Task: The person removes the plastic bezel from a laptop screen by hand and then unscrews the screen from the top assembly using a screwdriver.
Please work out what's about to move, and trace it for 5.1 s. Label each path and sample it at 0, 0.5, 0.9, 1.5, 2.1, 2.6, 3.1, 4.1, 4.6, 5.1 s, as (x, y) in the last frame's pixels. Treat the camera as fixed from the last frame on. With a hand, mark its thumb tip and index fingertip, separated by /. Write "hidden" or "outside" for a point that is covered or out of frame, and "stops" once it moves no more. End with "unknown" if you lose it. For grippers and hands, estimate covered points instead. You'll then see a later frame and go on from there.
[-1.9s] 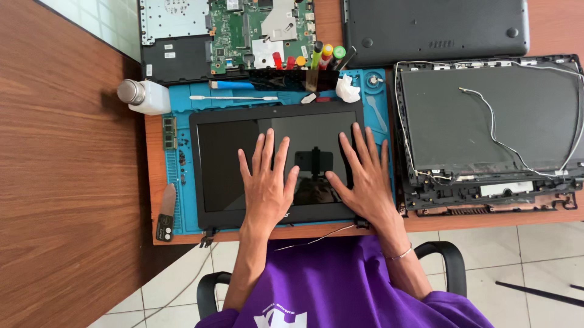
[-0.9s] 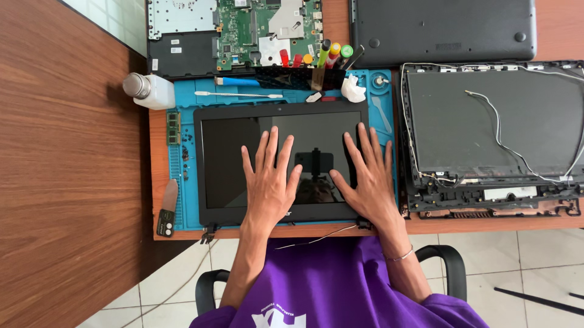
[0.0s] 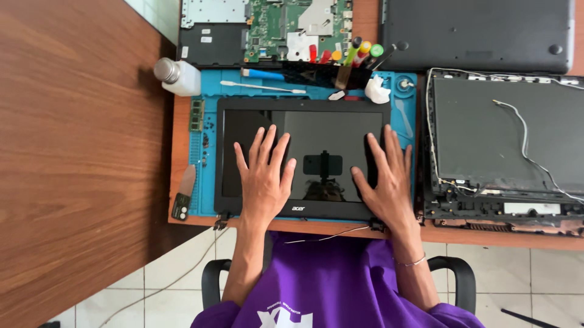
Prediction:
left hand: (292, 161)/(286, 136) (237, 162)/(218, 143) (235, 157)/(218, 139) (237, 150)/(220, 134) (238, 146)/(223, 129) (342, 224)/(346, 190) (348, 223)/(350, 201) (352, 185)/(363, 169) (376, 170)/(397, 153) (377, 174)/(388, 164)
right hand: (355, 169)/(371, 134) (376, 156)/(391, 134) (380, 161)/(395, 137) (382, 161)/(395, 136) (383, 159)/(396, 137) (400, 174)/(395, 151) (402, 194)/(401, 171) (386, 191)/(414, 166) (379, 190)/(398, 173) (382, 187)/(396, 175)

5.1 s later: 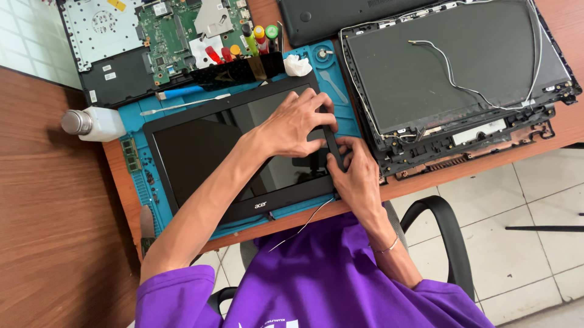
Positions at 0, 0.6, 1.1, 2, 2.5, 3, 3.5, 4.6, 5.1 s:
black and gold patterned plastic card: (238, 71) (238, 71) (238, 71) (238, 71) (238, 71) (238, 71) (222, 76) (293, 166) (301, 165)
left hand: (321, 145)/(328, 133) (323, 146)/(331, 135) (323, 150)/(333, 138) (318, 150)/(329, 139) (322, 149)/(332, 139) (310, 134)/(317, 118) (261, 78)/(268, 55) (299, 130)/(289, 136) (309, 126)/(299, 136)
right hand: (330, 156)/(339, 139) (329, 155)/(339, 139) (328, 154)/(349, 137) (325, 156)/(346, 153) (329, 155)/(348, 150) (327, 154)/(344, 146) (328, 156)/(339, 143) stops

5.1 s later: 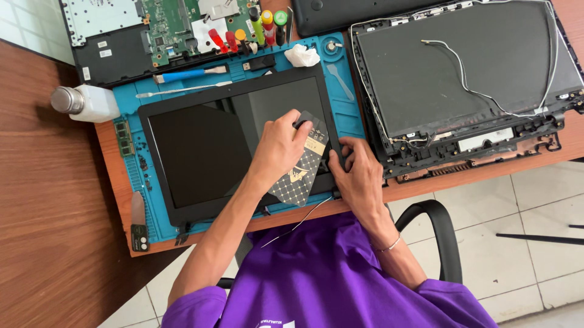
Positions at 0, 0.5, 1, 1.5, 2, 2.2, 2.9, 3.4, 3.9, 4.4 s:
left hand: (310, 121)/(299, 132) (310, 113)/(299, 121) (318, 130)/(305, 131) (317, 129)/(308, 132) (313, 117)/(304, 119) (319, 126)/(302, 125) (320, 129)/(306, 130) (320, 122)/(311, 127) (314, 121)/(302, 126) (309, 106)/(299, 113)

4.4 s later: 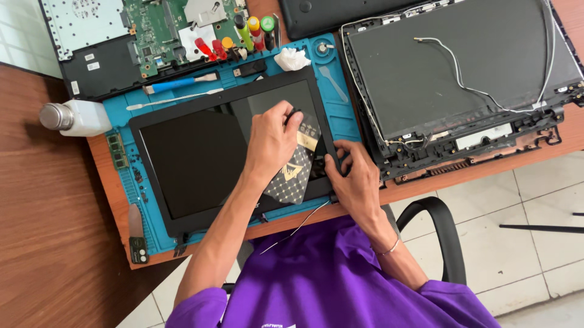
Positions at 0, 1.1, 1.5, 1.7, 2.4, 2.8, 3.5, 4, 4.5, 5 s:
black and gold patterned plastic card: (294, 160) (293, 132) (298, 149) (299, 154) (298, 168) (299, 176) (300, 174) (295, 166) (295, 163) (290, 150)
left hand: (301, 112)/(291, 120) (301, 93)/(289, 96) (306, 110)/(298, 112) (309, 113)/(301, 113) (307, 122)/(295, 123) (312, 131)/(303, 134) (310, 124)/(305, 128) (302, 114)/(296, 121) (305, 114)/(299, 120) (306, 104)/(299, 109)

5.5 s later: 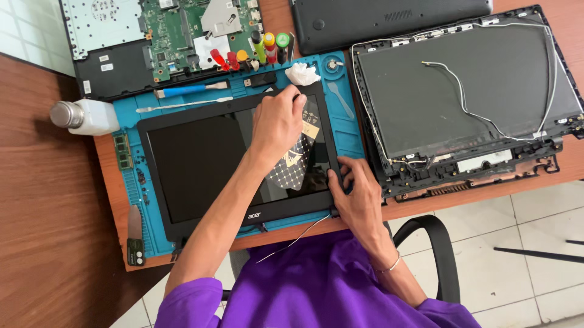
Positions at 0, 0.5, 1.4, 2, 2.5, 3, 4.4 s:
black and gold patterned plastic card: (295, 146) (302, 142) (302, 174) (278, 168) (179, 109) (179, 85) (179, 85)
left hand: (304, 95)/(299, 100) (306, 95)/(298, 96) (318, 130)/(312, 125) (278, 127)/(273, 125) (130, 112)/(124, 106) (137, 107)/(116, 102) (317, 154)/(336, 146)
right hand: (331, 172)/(340, 157) (333, 169)/(340, 154) (331, 171)/(339, 152) (329, 172)/(337, 154) (328, 165)/(340, 151) (332, 171)/(352, 135) (329, 179)/(353, 141)

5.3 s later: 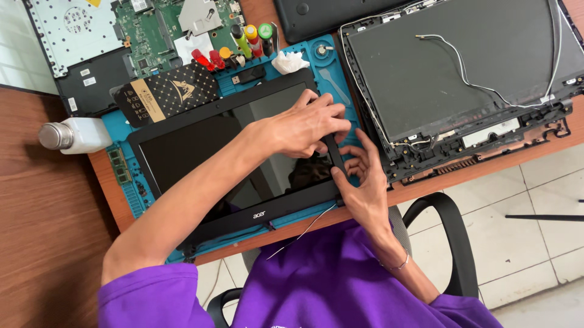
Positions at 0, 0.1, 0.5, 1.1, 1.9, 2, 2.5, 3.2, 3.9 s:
left hand: (318, 151)/(336, 137) (317, 150)/(336, 138) (318, 150)/(331, 139) (320, 153)/(333, 141) (319, 152)/(331, 142) (321, 153)/(340, 137) (326, 152)/(327, 141) (316, 141)/(323, 130) (315, 150)/(332, 138)

